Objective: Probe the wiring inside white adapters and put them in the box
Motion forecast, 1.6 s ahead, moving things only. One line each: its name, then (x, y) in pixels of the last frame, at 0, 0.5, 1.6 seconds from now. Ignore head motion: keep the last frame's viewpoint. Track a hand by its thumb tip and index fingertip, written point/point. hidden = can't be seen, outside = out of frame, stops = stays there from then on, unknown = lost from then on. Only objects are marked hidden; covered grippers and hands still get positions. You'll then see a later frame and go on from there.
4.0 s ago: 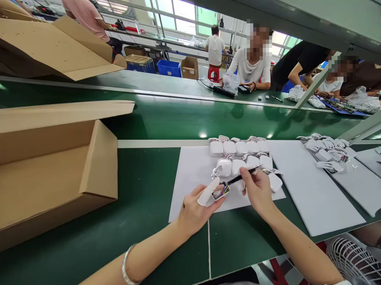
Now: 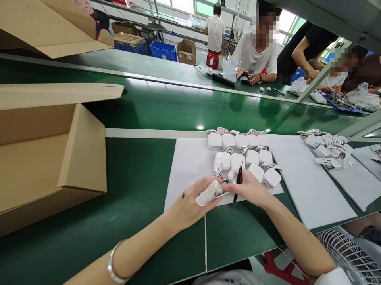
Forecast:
black tweezers: (238, 183) (237, 185) (249, 175)
left hand: (219, 197)/(222, 185) (219, 197)/(228, 189) (220, 195)/(230, 186)
right hand: (221, 185)/(225, 183) (226, 179)/(227, 183) (254, 166)/(248, 174)

